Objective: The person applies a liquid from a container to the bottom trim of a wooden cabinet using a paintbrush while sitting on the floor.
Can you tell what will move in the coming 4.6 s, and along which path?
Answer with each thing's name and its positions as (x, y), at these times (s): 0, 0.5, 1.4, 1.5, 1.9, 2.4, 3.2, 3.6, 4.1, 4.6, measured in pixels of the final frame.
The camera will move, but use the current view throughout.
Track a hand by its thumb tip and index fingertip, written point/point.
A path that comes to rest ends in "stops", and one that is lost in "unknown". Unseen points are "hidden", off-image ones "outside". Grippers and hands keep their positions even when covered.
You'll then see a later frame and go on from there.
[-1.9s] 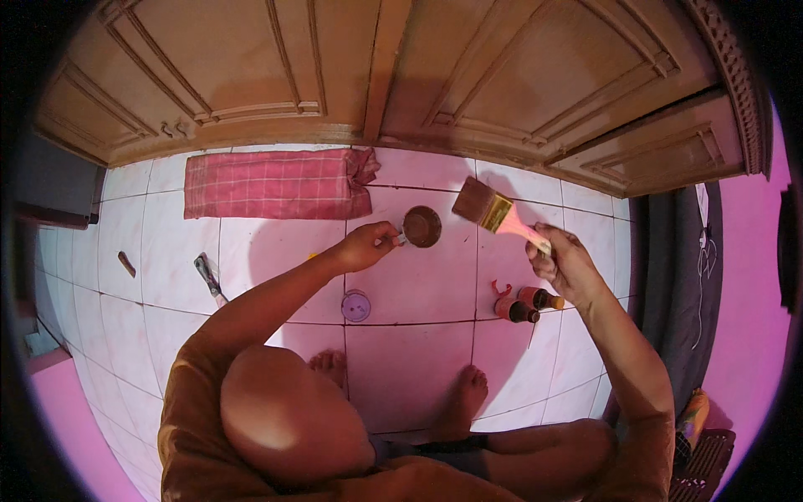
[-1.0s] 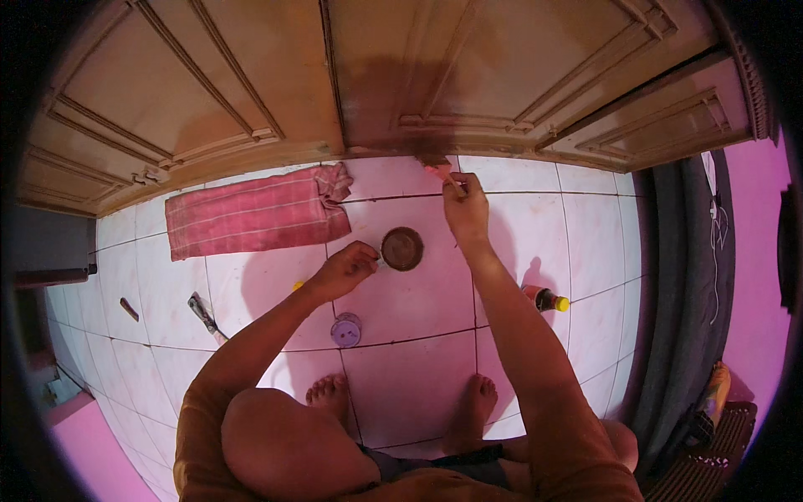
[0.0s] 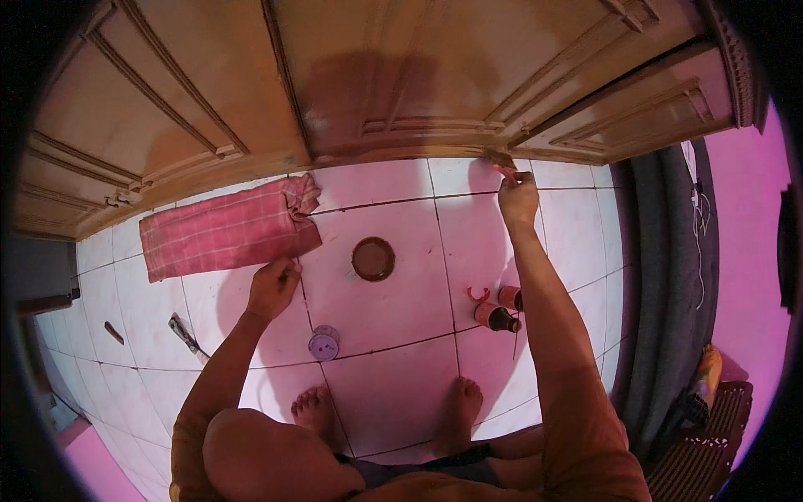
paintbrush with pink handle: (506, 169) (455, 167) (531, 169) (507, 161) (521, 164) (328, 178) (385, 165) (337, 174) (434, 172) (445, 168)
left hand: (299, 269)/(293, 270) (296, 266)/(290, 267) (297, 267)/(291, 269) (296, 268)/(290, 269) (271, 270)/(270, 273) (234, 280)/(237, 282) (247, 281)/(245, 281) stops
right hand: (504, 173)/(506, 173) (466, 174)/(469, 172) (533, 174)/(533, 170) (510, 172)/(512, 168) (519, 172)/(523, 170) (341, 190)/(341, 179) (386, 177)/(387, 165) (354, 183)/(357, 175) (448, 184)/(453, 183) (458, 179)/(463, 178)

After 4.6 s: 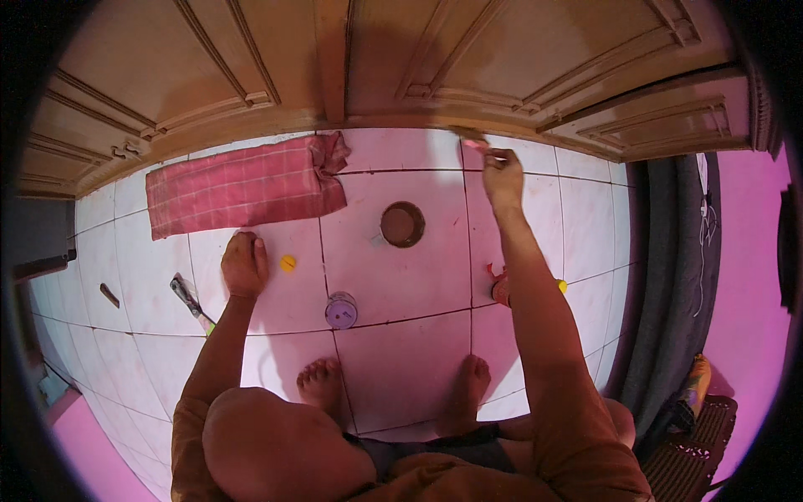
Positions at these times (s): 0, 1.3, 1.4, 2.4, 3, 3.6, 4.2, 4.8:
paintbrush with pink handle: (476, 143) (547, 152) (558, 156) (460, 141) (442, 138) (381, 135) (414, 134) (421, 124)
right hand: (488, 155)/(492, 155) (552, 158)/(554, 161) (557, 160)/(560, 163) (463, 151)/(472, 151) (445, 146)/(452, 147) (397, 142)/(402, 143) (429, 143)/(430, 144) (437, 134)/(439, 125)

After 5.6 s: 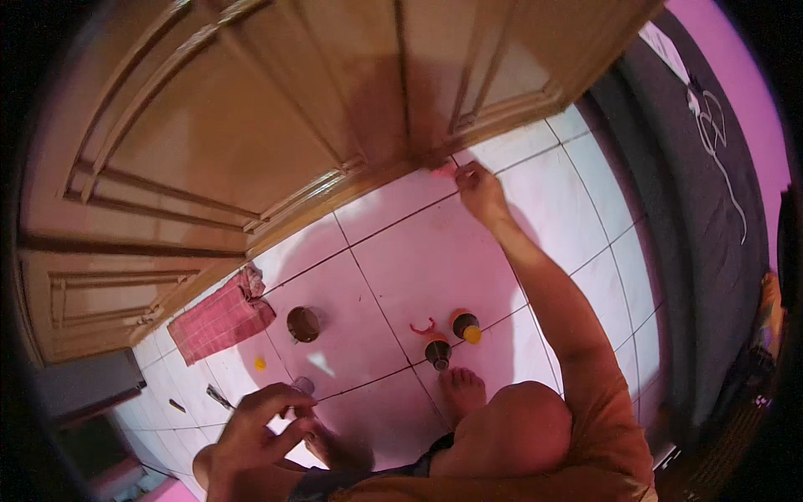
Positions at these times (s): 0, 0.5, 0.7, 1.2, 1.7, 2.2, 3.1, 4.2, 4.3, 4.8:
paintbrush with pink handle: (443, 168) (454, 159) (442, 168) (478, 147) (553, 123) (559, 129) (564, 120) (570, 126) (557, 125) (557, 127)
left hand: (309, 423)/(309, 404) (346, 403)/(346, 386) (341, 397)/(336, 380) (332, 384)/(330, 370) (317, 384)/(313, 377) (323, 379)/(319, 374) (324, 377)/(321, 368) (320, 374)/(317, 366) stops
right hand: (461, 173)/(461, 173) (457, 173)/(460, 168) (460, 174)/(459, 171) (488, 161)/(490, 158) (558, 128)/(561, 129) (561, 134)/(564, 138) (565, 122)/(567, 126) (573, 131)/(577, 136) (561, 131)/(564, 134) (561, 132)/(563, 137)

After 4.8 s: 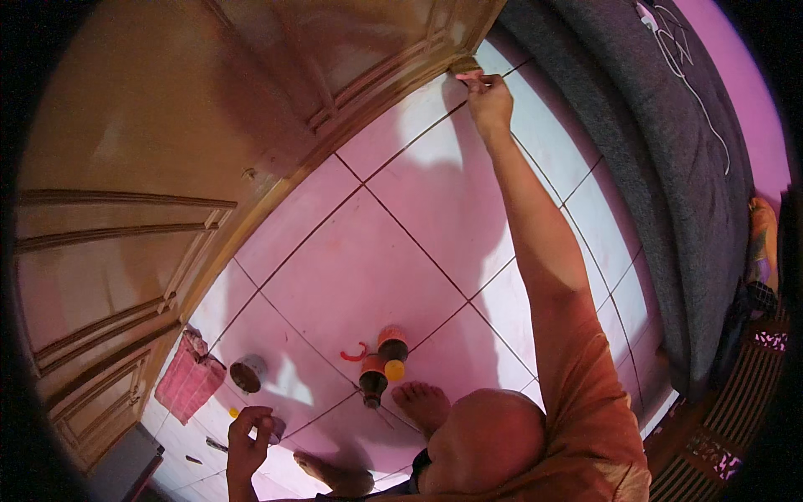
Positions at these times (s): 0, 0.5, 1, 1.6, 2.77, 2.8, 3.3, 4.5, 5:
paintbrush with pink handle: (469, 74) (454, 93) (421, 113) (400, 126) (310, 192) (324, 181) (252, 262) (394, 115) (421, 99)
left hand: (268, 420)/(266, 412) (267, 420)/(265, 412) (261, 432)/(260, 423) (263, 457)/(259, 447) (265, 474)/(259, 462) (265, 475)/(258, 463) (266, 484)/(256, 472) (270, 464)/(264, 449) (267, 441)/(264, 434)
right hand: (475, 79)/(480, 84) (458, 106)/(466, 105) (428, 124)/(434, 128) (403, 141)/(413, 140) (330, 197)/(334, 194) (341, 189)/(346, 186) (272, 260)/(276, 251) (400, 126)/(407, 127) (434, 106)/(436, 109)

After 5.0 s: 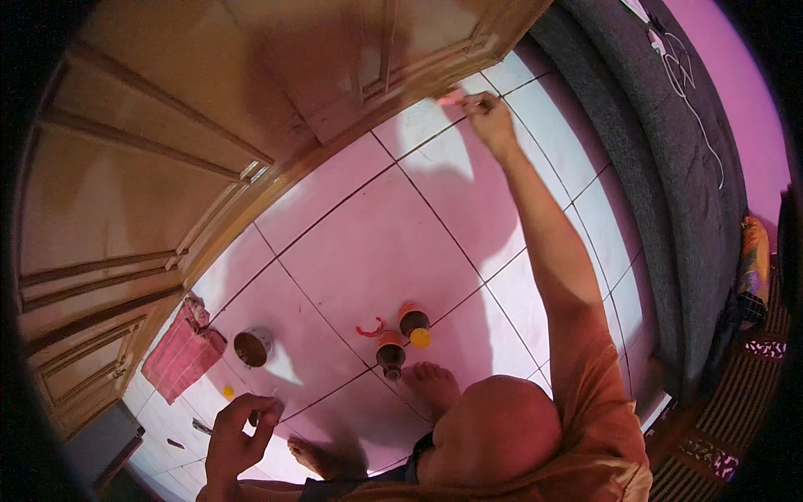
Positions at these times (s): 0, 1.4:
paintbrush with pink handle: (448, 95) (502, 68)
left hand: (275, 416)/(273, 407) (284, 391)/(286, 387)
right hand: (460, 102)/(461, 106) (504, 72)/(508, 76)

